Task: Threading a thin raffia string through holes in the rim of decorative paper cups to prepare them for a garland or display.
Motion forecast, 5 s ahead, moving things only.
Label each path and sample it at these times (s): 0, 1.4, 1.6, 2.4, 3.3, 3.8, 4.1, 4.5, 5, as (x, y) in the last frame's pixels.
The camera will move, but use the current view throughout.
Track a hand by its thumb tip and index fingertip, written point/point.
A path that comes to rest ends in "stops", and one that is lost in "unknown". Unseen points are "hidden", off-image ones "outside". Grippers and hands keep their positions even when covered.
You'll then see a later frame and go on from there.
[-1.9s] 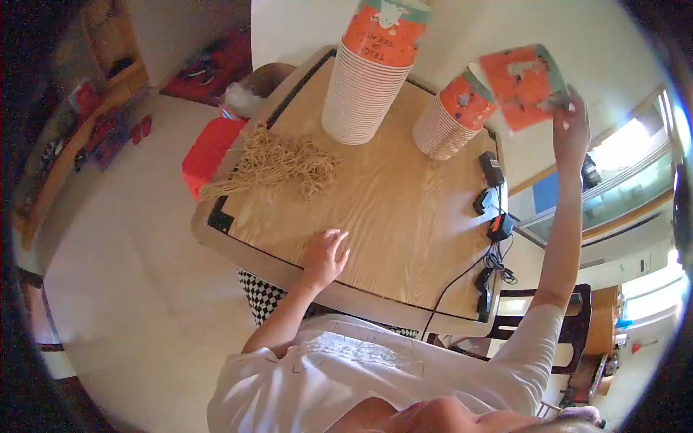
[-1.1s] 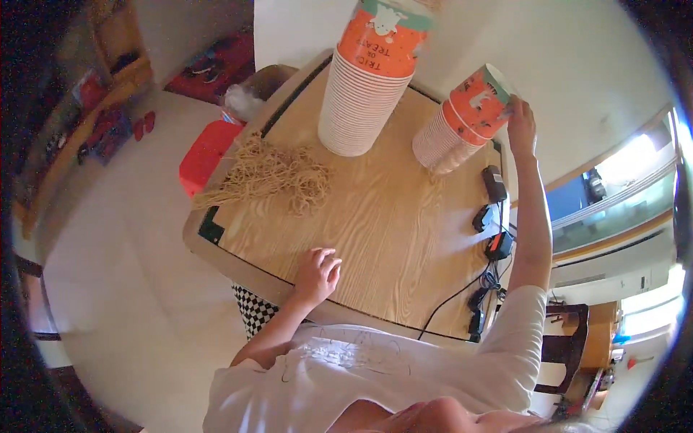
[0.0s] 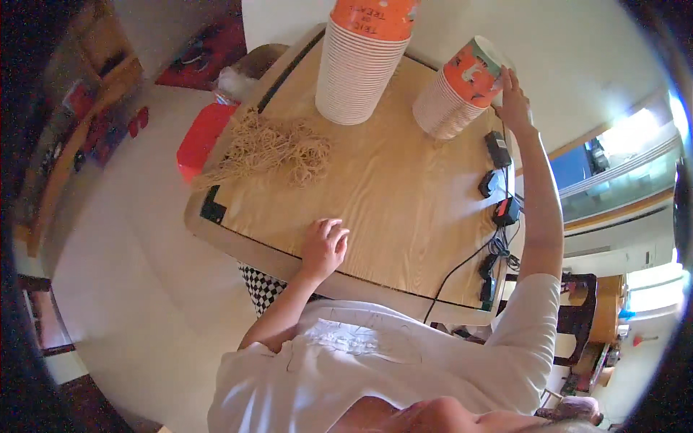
orange Halloween paper cup: (375, 14) outside outside outside outside (415, 167) (417, 166) (405, 167) (407, 168)
left hand: (344, 238)/(345, 232) (350, 238)/(349, 233) (353, 235)/(351, 228) (372, 68)/(373, 48) (342, 118)/(341, 89) (284, 310)/(276, 298) (292, 309)/(290, 306) (280, 296)/(274, 288) (300, 296)/(297, 291)
right hand: (503, 100)/(504, 66) outside outside outside (574, 14)/(567, 4) (439, 166)/(427, 158) (434, 175)/(436, 166) (423, 178)/(429, 170) (426, 177)/(430, 171)

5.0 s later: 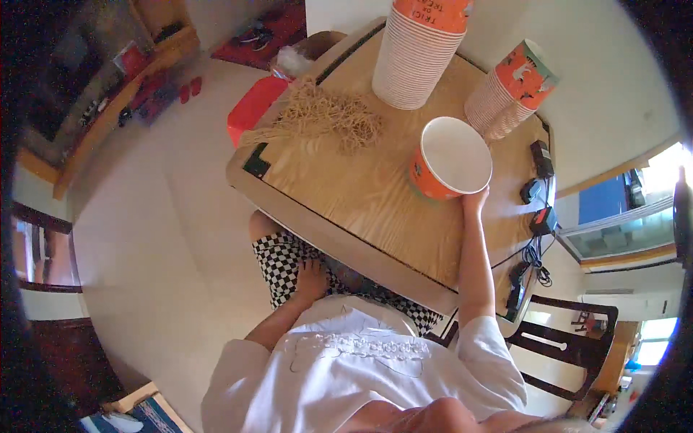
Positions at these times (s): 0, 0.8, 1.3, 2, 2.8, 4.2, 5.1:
orange Halloween paper cup: (450, 159) (450, 158) (450, 158) (434, 173) (430, 176) (475, 173) (478, 177)
thin tan raffia string: hidden hidden hidden hidden (346, 48) (409, 233) (406, 228)
left hand: (322, 274)/(320, 269) (327, 265)/(326, 253) (317, 290)/(316, 285) (331, 135)/(327, 130) (341, 38)/(342, 43) (394, 223)/(400, 208) (400, 190)/(410, 190)
right hand: (468, 172)/(472, 167) (491, 89)/(489, 73) (533, 67)/(539, 58) (482, 165)/(462, 160) (476, 163)/(467, 167) (427, 240)/(423, 222) (422, 236)/(424, 225)

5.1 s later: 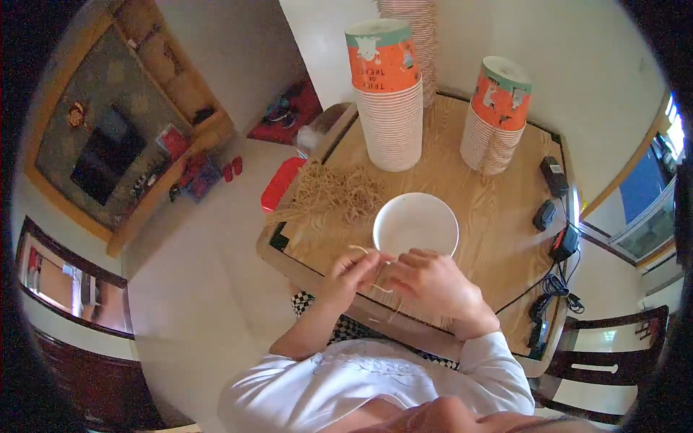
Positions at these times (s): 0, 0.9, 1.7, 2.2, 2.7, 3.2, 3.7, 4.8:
orange Halloween paper cup: (416, 232) (413, 230) (408, 230) (413, 231) (394, 256) (402, 256) stops
thin tan raffia string: (379, 284) (386, 285) (385, 288) (379, 287) (386, 301) stops
left hand: (369, 252)/(384, 250) (385, 259)/(387, 255) (384, 262)/(382, 255) (366, 248)/(365, 244) (395, 233)/(395, 233) (410, 227)/(409, 223) (408, 227)/(404, 228) (405, 227)/(403, 225)
right hand: (392, 290)/(395, 280) (402, 260)/(405, 253) (399, 256)/(402, 252) (446, 210)/(447, 206) (416, 240)/(418, 220) (422, 227)/(425, 224) (434, 215)/(432, 214) (428, 221)/(422, 215)

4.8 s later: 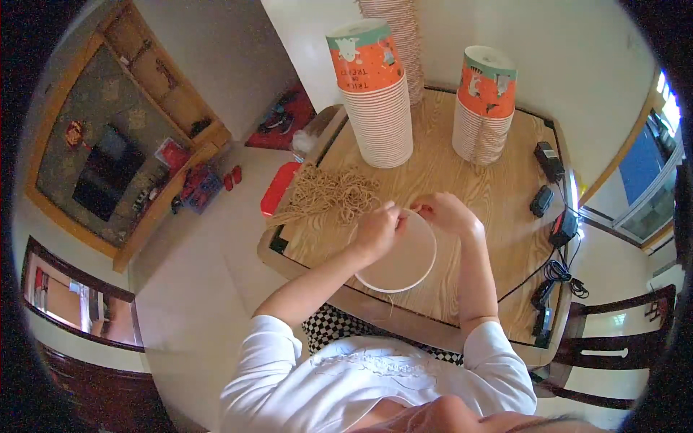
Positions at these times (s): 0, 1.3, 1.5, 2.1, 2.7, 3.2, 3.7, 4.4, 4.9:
orange Halloween paper cup: (394, 250) (414, 297) (411, 294) stops
thin tan raffia string: (390, 297) (398, 244) (404, 241) (407, 244) (406, 243) (400, 245) (394, 252) (402, 245) (402, 246)
left hand: (398, 222)/(396, 220) (398, 248)/(396, 252) (403, 244)/(405, 246) (408, 246)/(410, 247) (403, 245)/(407, 249) (401, 250)/(404, 253) (385, 262)/(385, 256) (395, 252)/(401, 245) (400, 253)/(399, 248)
right hand: (421, 215)/(415, 209) (404, 241)/(403, 238) (403, 234)/(401, 230) (408, 236)/(404, 231) (407, 237)/(410, 235) (402, 243)/(403, 238) stops

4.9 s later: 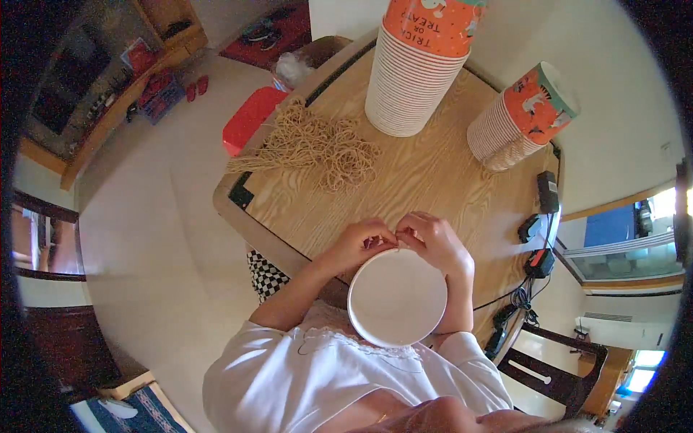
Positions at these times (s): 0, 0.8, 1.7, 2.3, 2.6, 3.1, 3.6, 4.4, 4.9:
left hand: (393, 249)/(393, 243) (390, 238)/(391, 245) (394, 239)/(395, 246) (395, 243)/(395, 240) (397, 245)/(397, 242) (395, 245)/(397, 241) (389, 235)/(388, 233) (391, 246)/(391, 240) (387, 247)/(387, 241)
right hand: (402, 237)/(404, 231) (402, 243)/(404, 237) (406, 245)/(410, 240) (406, 244)/(410, 239) (405, 244)/(411, 238) (404, 244)/(406, 236) (402, 251)/(397, 244) (405, 240)/(405, 236) (394, 249)/(396, 246)

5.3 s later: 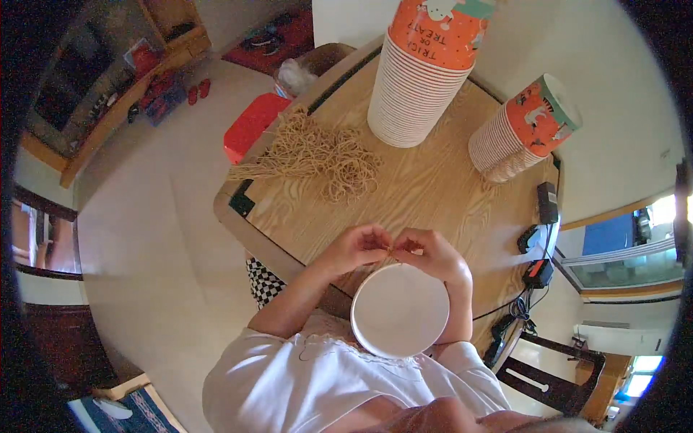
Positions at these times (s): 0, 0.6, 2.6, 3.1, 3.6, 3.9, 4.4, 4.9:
left hand: (388, 253)/(389, 245) (389, 257)/(389, 249) (351, 242)/(355, 220) (386, 250)/(387, 238) (388, 240)/(386, 238) (388, 240)/(385, 237) (389, 250)/(389, 238) (387, 250)/(385, 244)

